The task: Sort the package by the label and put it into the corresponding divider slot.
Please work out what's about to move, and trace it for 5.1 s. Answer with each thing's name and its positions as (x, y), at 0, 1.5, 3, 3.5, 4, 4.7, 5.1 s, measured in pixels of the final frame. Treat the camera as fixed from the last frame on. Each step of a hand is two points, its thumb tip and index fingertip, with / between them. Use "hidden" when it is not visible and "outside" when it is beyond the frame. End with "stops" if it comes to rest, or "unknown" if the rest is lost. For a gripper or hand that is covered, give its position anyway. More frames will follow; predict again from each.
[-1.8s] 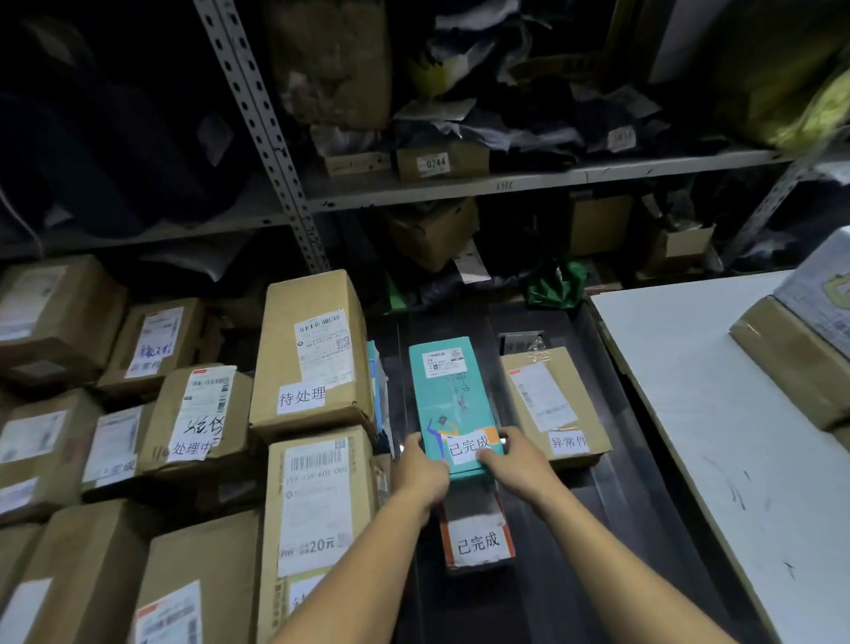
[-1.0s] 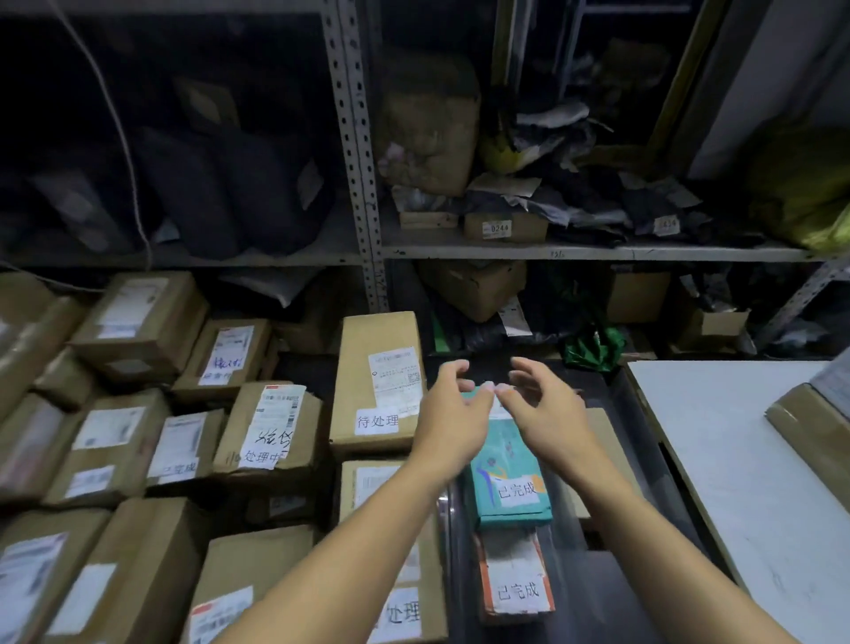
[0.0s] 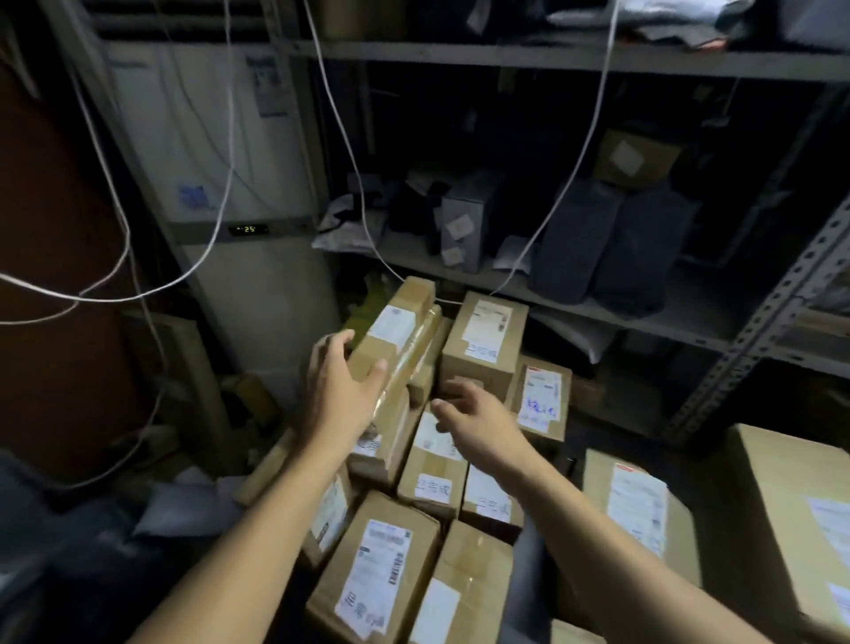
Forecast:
long narrow cardboard box: (390, 336) outside outside outside outside outside outside
left hand: (381, 361)/(352, 333) outside outside outside outside outside outside
right hand: (432, 399)/(439, 379) outside outside outside outside outside outside

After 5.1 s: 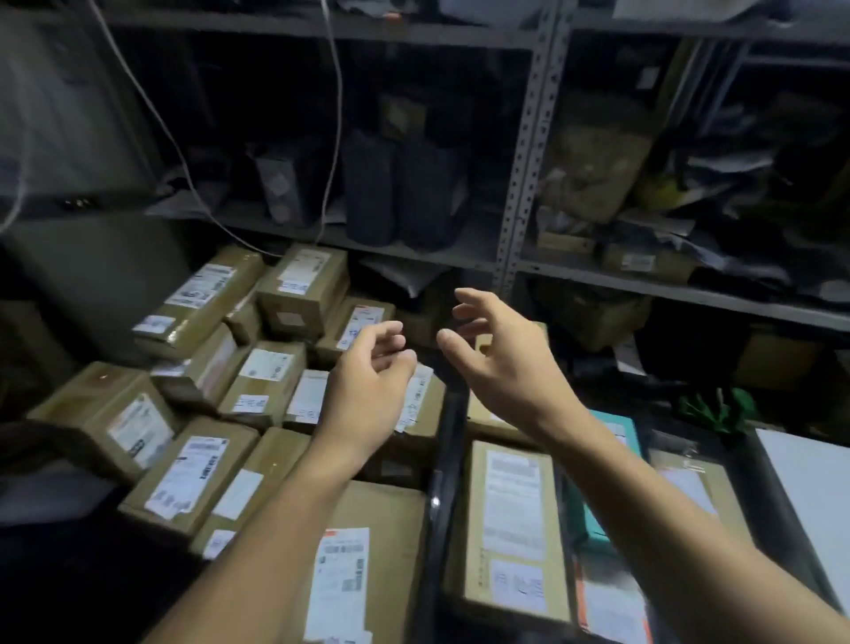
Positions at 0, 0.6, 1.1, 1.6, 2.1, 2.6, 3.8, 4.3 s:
long tape-wrapped cardboard box: (199, 299) (161, 278) (179, 286) (190, 244) (463, 301) (839, 542) outside outside
left hand: (409, 350)/(407, 324) (135, 305)/(122, 290) (180, 330)/(125, 300) (189, 318)/(121, 272) (414, 359)/(394, 301) (847, 606)/(773, 489) outside/(799, 602) outside/(798, 607)
right hand: (438, 330)/(452, 286) (173, 309)/(203, 298) (183, 317)/(201, 308) (154, 256)/(216, 237) (445, 308)/(490, 275) (842, 570)/outside outside outside

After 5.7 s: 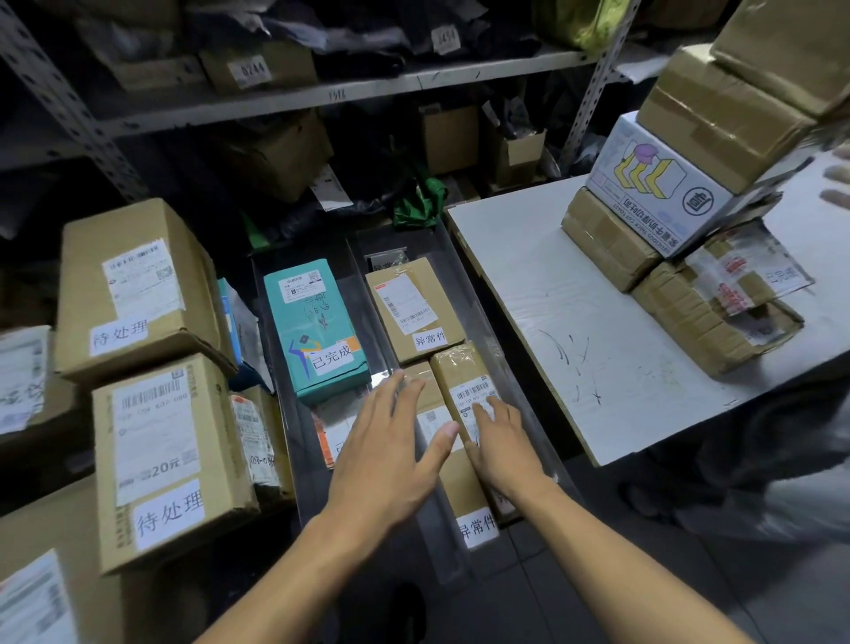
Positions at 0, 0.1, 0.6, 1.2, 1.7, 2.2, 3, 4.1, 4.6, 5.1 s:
cardboard box with pale shipping label and 已完成 tag: outside outside outside outside outside outside (148, 164) (316, 291) (317, 295) (341, 278)
left hand: (451, 422)/(419, 367) (434, 410)/(403, 358) (89, 360)/(52, 296) outside outside outside outside (261, 320)/(251, 296) (242, 284)/(214, 246) outside
right hand: (469, 434)/(475, 396) (451, 408)/(456, 374) (162, 329)/(154, 253) outside outside outside (99, 160)/(121, 146) (326, 298)/(330, 281) (313, 268)/(332, 236) outside

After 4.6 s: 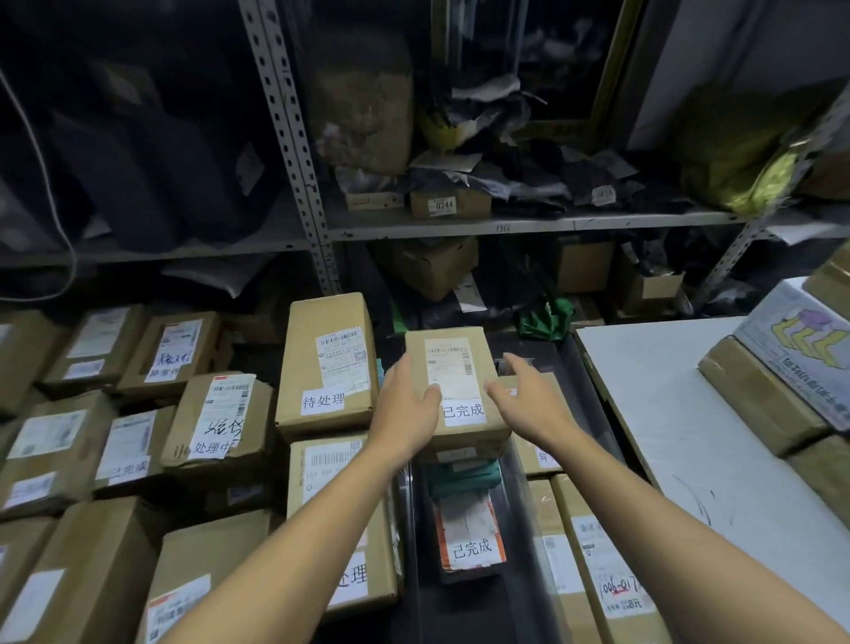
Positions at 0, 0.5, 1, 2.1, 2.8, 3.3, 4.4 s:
cardboard box with pale shipping label and 已完成 tag: (456, 390) (477, 381) stops
small cardboard box with 待处理 tag: outside outside outside outside (134, 372) (282, 418) (320, 306)
left hand: (432, 383)/(414, 347) (246, 341)/(243, 311) outside outside (50, 381)/(85, 375) (237, 422)/(228, 415) (292, 307)/(284, 293)
right hand: (488, 380)/(502, 352) (253, 327)/(266, 281) (25, 395)/(56, 374) outside (120, 383)/(116, 370) (292, 435)/(304, 413) (327, 297)/(351, 287)

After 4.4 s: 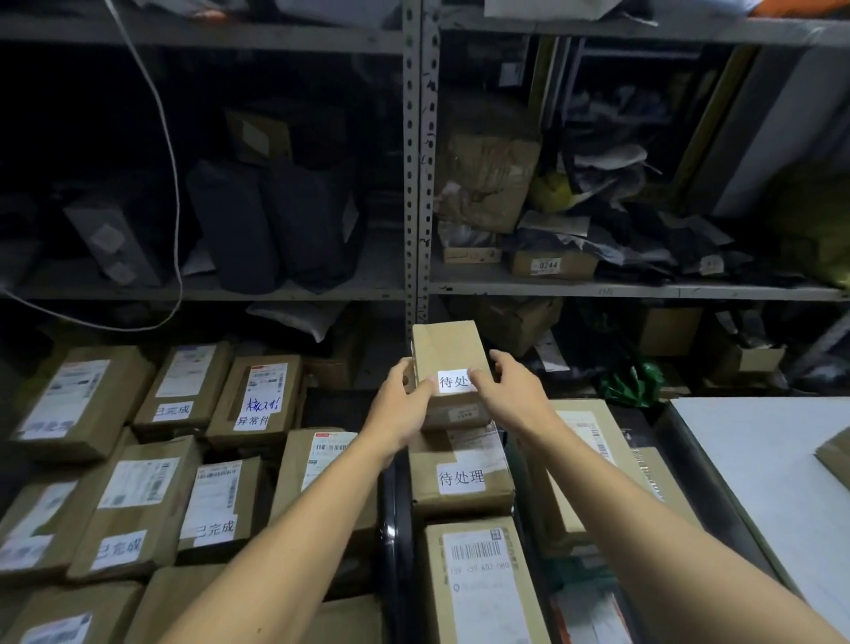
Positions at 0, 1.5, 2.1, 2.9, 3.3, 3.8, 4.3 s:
cardboard box with X46 label and 处理中 tag: hidden outside outside (240, 495) (341, 531) (294, 419) (331, 435)
left hand: (432, 374)/(413, 355) outside outside (175, 474)/(170, 440) (307, 526)/(303, 482) (260, 402)/(262, 399) (303, 417)/(297, 408)
right hand: (471, 367)/(485, 354) outside outside (266, 493)/(251, 484) (387, 539)/(369, 520) (322, 411)/(309, 436) (357, 419)/(361, 432)

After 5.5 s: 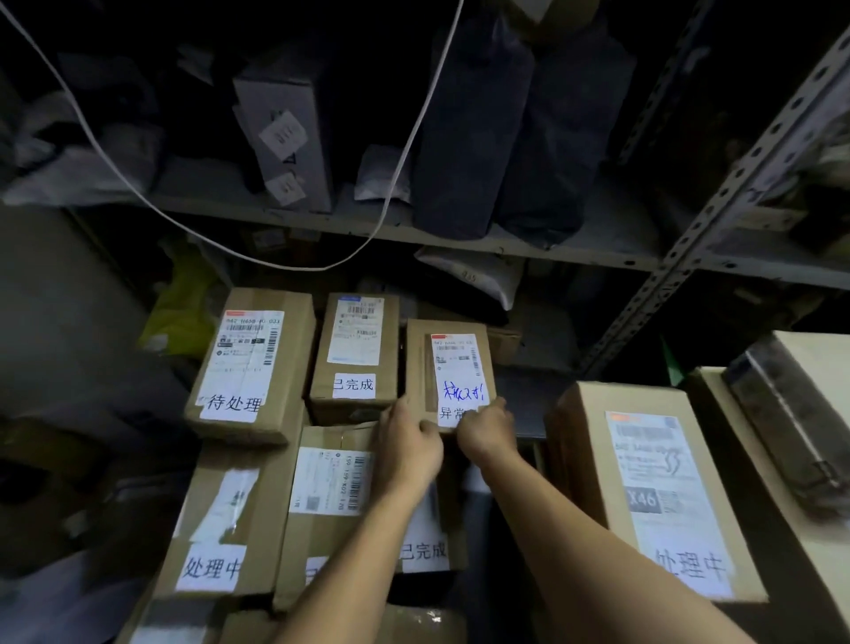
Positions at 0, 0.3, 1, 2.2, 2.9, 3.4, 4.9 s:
cardboard box with blue handwriting and 异常件 tag: (452, 376) (456, 376) (476, 380) outside outside outside hidden
left hand: (422, 423)/(407, 398) (424, 408)/(406, 384) (408, 420)/(400, 372) outside outside outside outside
right hand: (474, 414)/(493, 406) (489, 405)/(499, 403) (538, 400)/(514, 389) outside outside outside outside

